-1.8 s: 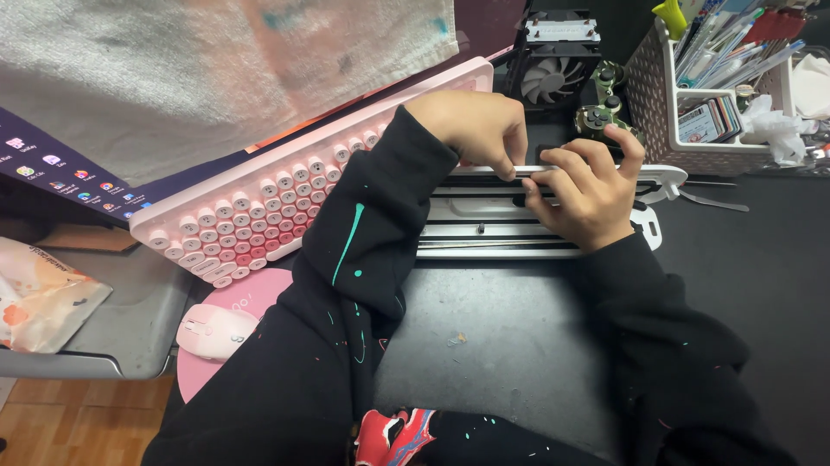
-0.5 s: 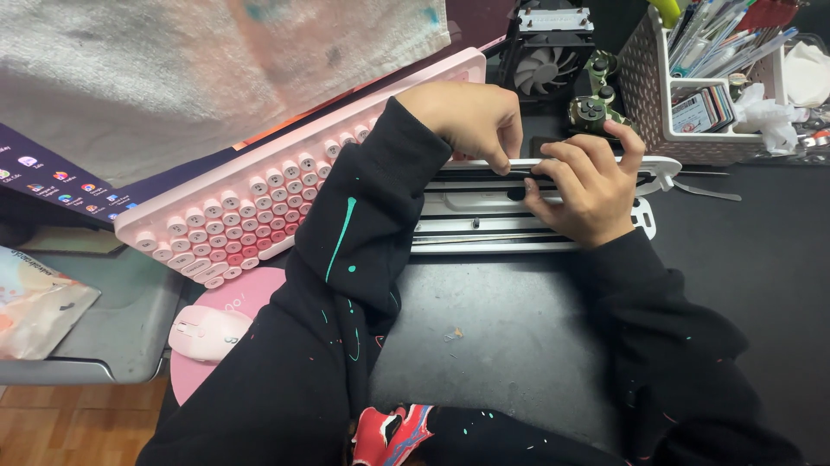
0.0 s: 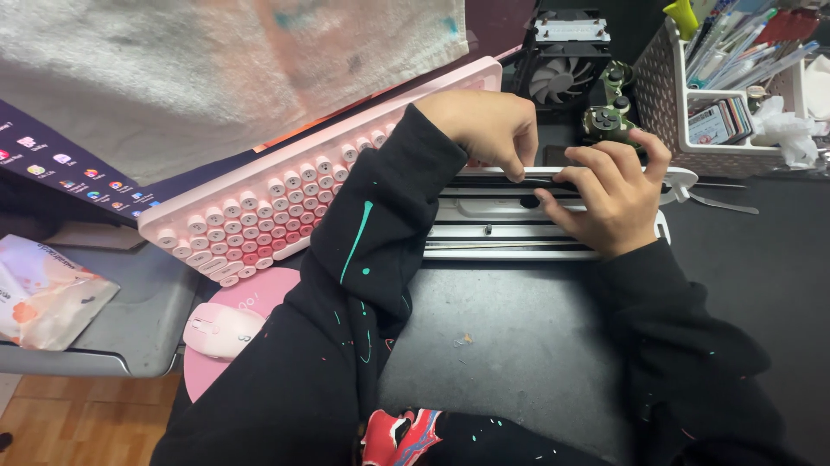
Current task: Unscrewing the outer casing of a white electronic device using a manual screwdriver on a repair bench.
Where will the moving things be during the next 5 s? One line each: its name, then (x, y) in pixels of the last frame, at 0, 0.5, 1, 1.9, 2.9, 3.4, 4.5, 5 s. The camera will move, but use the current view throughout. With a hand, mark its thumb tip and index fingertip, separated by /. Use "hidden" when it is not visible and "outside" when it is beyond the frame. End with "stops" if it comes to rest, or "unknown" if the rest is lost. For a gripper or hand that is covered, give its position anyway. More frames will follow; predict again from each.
left hand: (515, 179)/(513, 181) (516, 181)/(526, 168) (518, 181)/(525, 170) (520, 182)/(525, 169) (519, 180)/(525, 169) (517, 181)/(512, 179) stops
right hand: (536, 180)/(566, 176) (542, 178)/(560, 176) (540, 179)/(559, 176) (538, 181)/(556, 177) (533, 180)/(544, 174) (523, 185)/(552, 180) (518, 184)/(542, 181) (512, 182)/(530, 174)

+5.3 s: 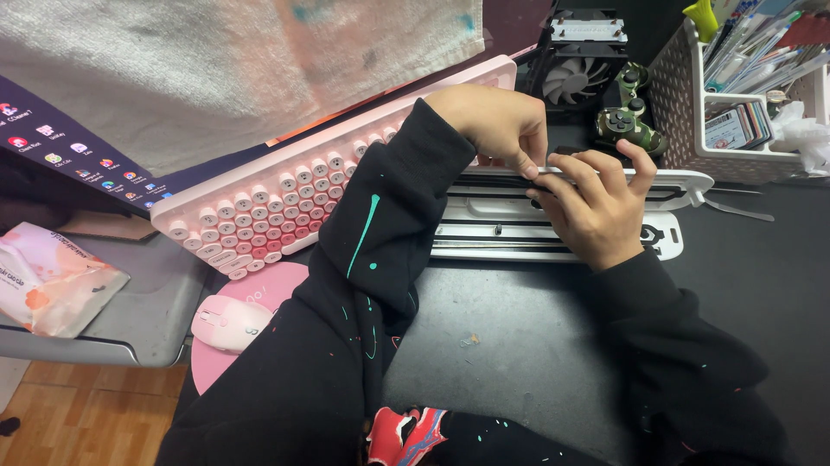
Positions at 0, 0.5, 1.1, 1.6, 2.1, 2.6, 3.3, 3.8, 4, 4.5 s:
left hand: (534, 181)/(527, 182) (535, 181)/(530, 181) (532, 180)/(525, 182) (533, 177)/(529, 182) (532, 176)/(525, 181) (531, 176)/(527, 181) (531, 177)/(525, 181) (529, 176)/(523, 180) (527, 176)/(519, 179) (501, 175)/(498, 174)
right hand: (529, 183)/(541, 174) (529, 185)/(544, 179) (527, 181)/(538, 174) (527, 182)/(535, 171) (528, 182)/(537, 178) (528, 183)/(532, 181) (524, 182)/(531, 180) (521, 178)/(523, 178) (524, 179)/(524, 178) (524, 180)/(533, 182)

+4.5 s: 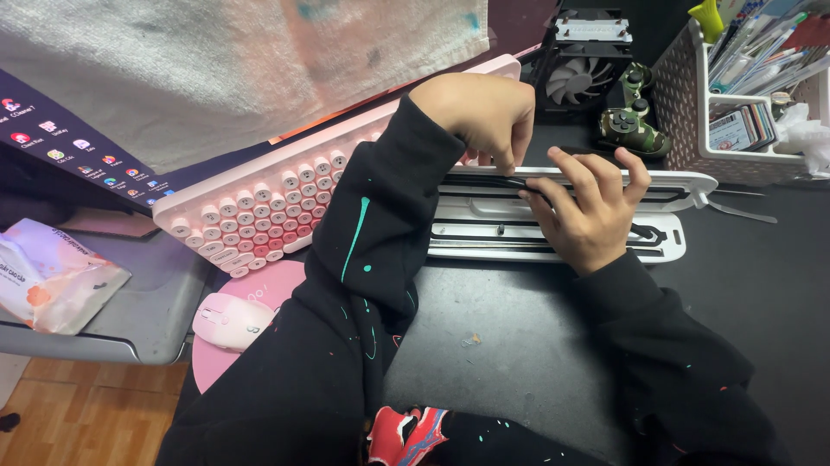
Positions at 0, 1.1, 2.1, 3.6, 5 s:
black foam gasket strip: (532, 188) (528, 194) (527, 195) (524, 199) (527, 206)
right hand: (527, 180)/(537, 182) (524, 189)/(535, 191) (520, 188)/(536, 191) (518, 195)/(535, 195) (528, 214)/(543, 206)

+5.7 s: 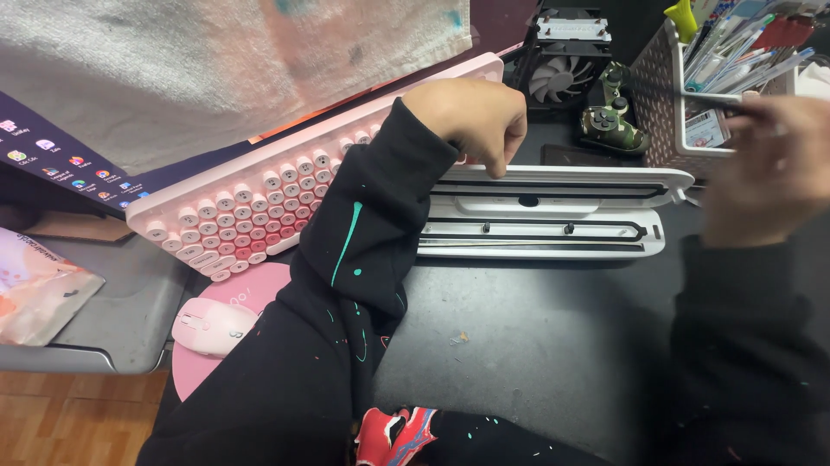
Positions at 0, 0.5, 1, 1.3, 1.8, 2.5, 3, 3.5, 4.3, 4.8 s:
white vacuum sealer: (534, 211) (533, 214) (535, 214) (534, 215) (537, 224) stops
black foam gasket strip: (700, 98) (743, 162) (763, 193) (755, 196) hidden hidden hidden hidden hidden hidden
left hand: (484, 172)/(490, 170) (486, 176)/(489, 170) (493, 179)/(499, 168) (504, 179)/(501, 169) (532, 199)/(535, 192) (554, 247)/(578, 217) (568, 247)/(586, 204) (566, 244)/(586, 203) (578, 249)/(582, 204) (579, 251)/(585, 204)

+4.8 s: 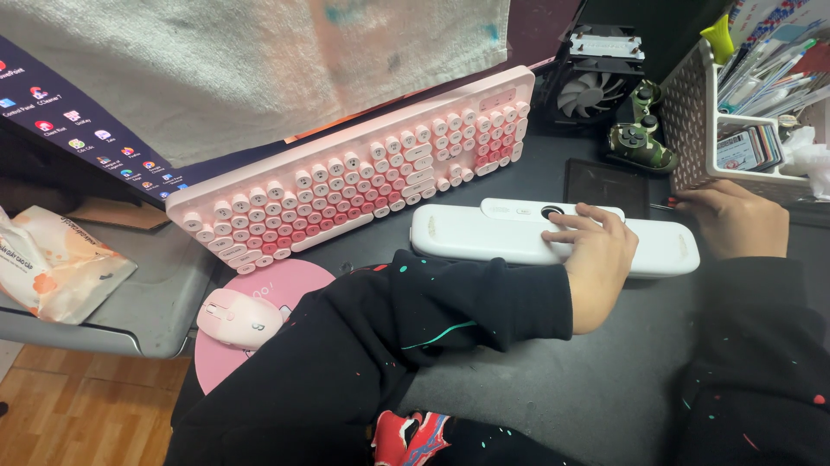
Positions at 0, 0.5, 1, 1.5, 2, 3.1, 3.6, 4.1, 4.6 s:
white vacuum sealer: (555, 238) (553, 237) (556, 229) (556, 219) (556, 218) (558, 232) (550, 221) (541, 232) (528, 239)
red-handled screwdriver: (690, 205) (690, 204) (689, 204) (701, 202) (715, 199) (751, 187) (753, 187) (760, 185) (731, 168)
left hand: (596, 266)/(604, 220) (597, 263)/(604, 220) (573, 242)/(598, 231) (578, 238)/(592, 212) (551, 238)/(594, 207) (570, 223)/(567, 227) (615, 219)/(591, 197) (609, 229)/(578, 211) (593, 231)/(558, 212)
right hand: (682, 204)/(682, 192) (673, 204)/(675, 192) (679, 214)/(672, 197) (689, 210)/(679, 197) (704, 182)/(709, 179) (773, 188)/(765, 176) (768, 194)/(765, 175) (779, 192)/(765, 172) (800, 160)/(812, 124)

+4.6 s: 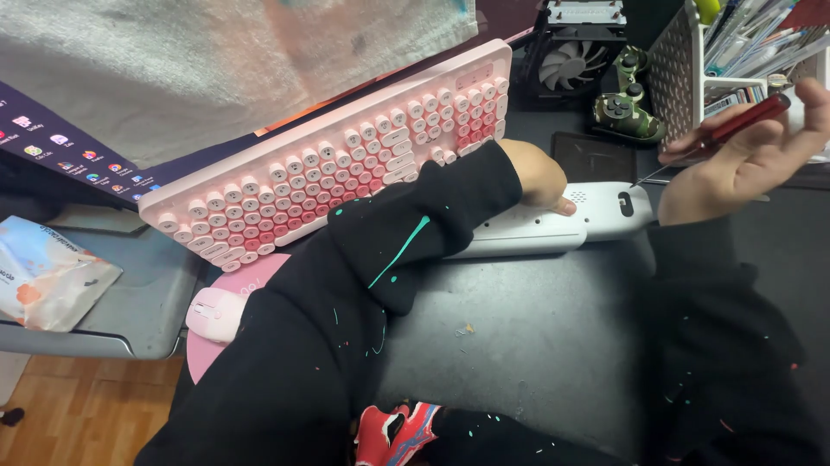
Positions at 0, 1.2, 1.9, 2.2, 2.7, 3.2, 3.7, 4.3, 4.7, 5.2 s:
red-handled screwdriver: (717, 136) (699, 144) (698, 143) (694, 143) (686, 139) (674, 124) (672, 132) (675, 129) (670, 131) (661, 134)
left hand: (579, 209)/(544, 192) (552, 160)/(550, 170) (532, 142)/(537, 156) (536, 137)/(541, 153) (556, 137)/(560, 147) (616, 165)/(623, 173) (615, 171)/(634, 173) (610, 194)/(614, 195) stops
right hand: (783, 124)/(797, 85) (747, 140)/(746, 103) (743, 140)/(744, 102) (731, 142)/(738, 103) (711, 141)/(725, 101) (694, 127)/(710, 88) (664, 119)/(697, 106) (675, 113)/(711, 91) (682, 121)/(706, 90) (674, 123)/(692, 97)

